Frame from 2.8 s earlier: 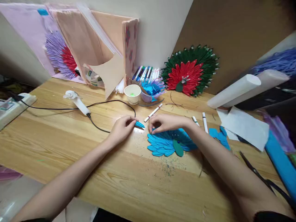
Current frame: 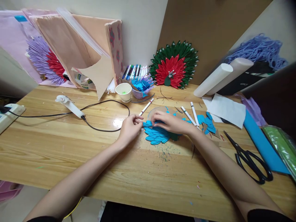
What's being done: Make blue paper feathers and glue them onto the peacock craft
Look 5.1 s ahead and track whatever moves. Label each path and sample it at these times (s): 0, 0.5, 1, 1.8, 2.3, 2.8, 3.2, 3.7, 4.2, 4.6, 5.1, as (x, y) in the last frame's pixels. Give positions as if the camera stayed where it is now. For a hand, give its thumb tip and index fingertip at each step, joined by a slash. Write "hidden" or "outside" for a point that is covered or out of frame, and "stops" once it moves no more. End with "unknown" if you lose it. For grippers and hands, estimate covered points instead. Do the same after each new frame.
left hand: (142, 122)/(143, 120) (145, 120)/(146, 119) (147, 123)/(146, 120) (147, 124)/(144, 120) (147, 124)/(144, 119) (148, 123)/(144, 118) (148, 124)/(145, 119) (149, 123)/(146, 119) (148, 123)/(145, 119) (147, 123)/(146, 119) (149, 124)/(147, 119)
right hand: (155, 125)/(153, 126) (156, 124)/(154, 126) (155, 124)/(154, 126) (150, 118)/(148, 120) (149, 122)/(149, 122) (151, 121)/(151, 122) (151, 122)/(151, 122) (157, 129)/(150, 126) (153, 129)/(153, 128) stops

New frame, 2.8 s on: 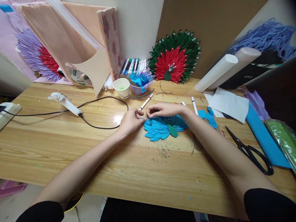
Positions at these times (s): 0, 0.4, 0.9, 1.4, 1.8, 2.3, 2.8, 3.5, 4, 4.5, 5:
left hand: (147, 120)/(143, 115) (147, 120)/(144, 116) (148, 119)/(145, 116) (146, 119)/(144, 116) (146, 120)/(145, 116) (148, 121)/(146, 115) (144, 118)/(142, 115) (145, 120)/(147, 120) (146, 119)/(147, 117) stops
right hand: (150, 118)/(150, 119) (150, 118)/(150, 119) (156, 125)/(149, 123) (152, 126)/(152, 124) (154, 126)/(152, 123) (153, 125)/(151, 123) (152, 118)/(152, 117) (153, 122)/(153, 122) (156, 122)/(154, 122) stops

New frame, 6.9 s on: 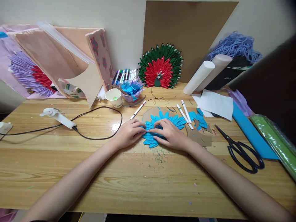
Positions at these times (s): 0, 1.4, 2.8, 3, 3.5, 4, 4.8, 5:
blue paper peacock on cardboard: (162, 126) (158, 124) (166, 107) (173, 102) (172, 100) (173, 102) (176, 102) (177, 101)
left hand: (144, 134)/(147, 133) (155, 156)/(160, 148) (124, 121)/(138, 119) (128, 122)/(137, 120) (146, 116)/(139, 107) (154, 102)/(152, 101) (157, 104)/(153, 102) (156, 104)/(152, 103)
right hand: (155, 137)/(148, 132) (169, 109)/(166, 110) (195, 94)/(190, 89) (205, 89)/(200, 86) (205, 89)/(200, 91) (205, 90)/(199, 91) (206, 91)/(201, 90) (206, 90)/(202, 90)

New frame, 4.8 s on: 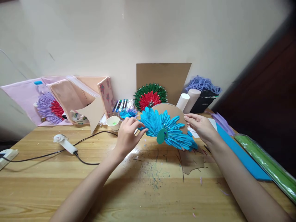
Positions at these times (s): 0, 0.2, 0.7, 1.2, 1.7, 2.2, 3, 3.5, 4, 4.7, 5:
blue paper peacock on cardboard: (165, 126) (165, 126) (166, 124) (173, 121) (166, 127) (161, 132) (162, 132) (162, 133) (162, 134) (165, 135) (165, 135)
left hand: (147, 129)/(144, 127) (146, 129)/(144, 128) (132, 116)/(131, 117) (119, 108)/(120, 106) (138, 109)/(140, 112) (146, 118)/(143, 125) (147, 119)/(144, 121) (147, 121)/(146, 126) (148, 125)/(145, 128) (147, 124)/(148, 125) (148, 127)/(148, 125)
right hand: (183, 117)/(182, 117) (184, 117)/(182, 117) (186, 116)/(185, 115) (194, 113)/(194, 112) (183, 117)/(181, 116) (176, 120)/(175, 120) stops

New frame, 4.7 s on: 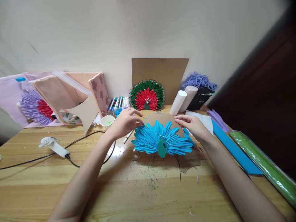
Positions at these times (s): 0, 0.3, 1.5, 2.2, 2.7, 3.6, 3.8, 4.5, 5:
blue paper peacock on cardboard: (161, 135) (162, 135) (164, 141) (165, 141) (167, 140) (168, 141) (168, 141) (158, 143) (159, 145)
left hand: (143, 124)/(145, 125) (144, 127)/(144, 125) (146, 135)/(146, 138) (142, 131)/(143, 132) (146, 133)/(147, 130) (146, 133)/(146, 133) (146, 133)/(147, 132) (137, 120)/(140, 120) (160, 141)/(164, 140)
right hand: (175, 120)/(173, 119) (175, 120)/(173, 119) (174, 123)/(172, 123) (175, 123)/(173, 122) (177, 122)/(174, 121) (177, 122)/(174, 122) (177, 121)/(174, 121) (166, 128)/(165, 128) (191, 129)/(189, 128)

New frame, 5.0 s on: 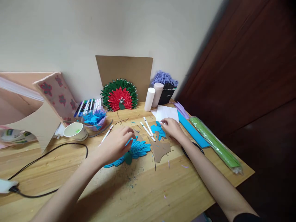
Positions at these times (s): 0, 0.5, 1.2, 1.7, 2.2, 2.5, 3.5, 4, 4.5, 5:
small blue paper piece: (160, 123) (161, 123) (148, 138) (149, 139) (149, 141) (148, 140) stops
left hand: (131, 141)/(135, 140) (152, 136)/(151, 142) (153, 137)/(151, 140) (153, 137)/(151, 142) (151, 137)/(151, 143) (150, 135)/(151, 141) (151, 134)/(153, 141) (152, 137)/(150, 142) (151, 138)/(151, 143) (152, 142)/(149, 144)
right hand: (161, 123)/(160, 122) (164, 123)/(162, 125) (151, 135)/(150, 136) (153, 139)/(151, 139) (154, 142)/(150, 141) (154, 141)/(149, 140) (153, 140)/(150, 139) (153, 139)/(150, 140) (151, 140)/(151, 139) (151, 141)/(153, 140)

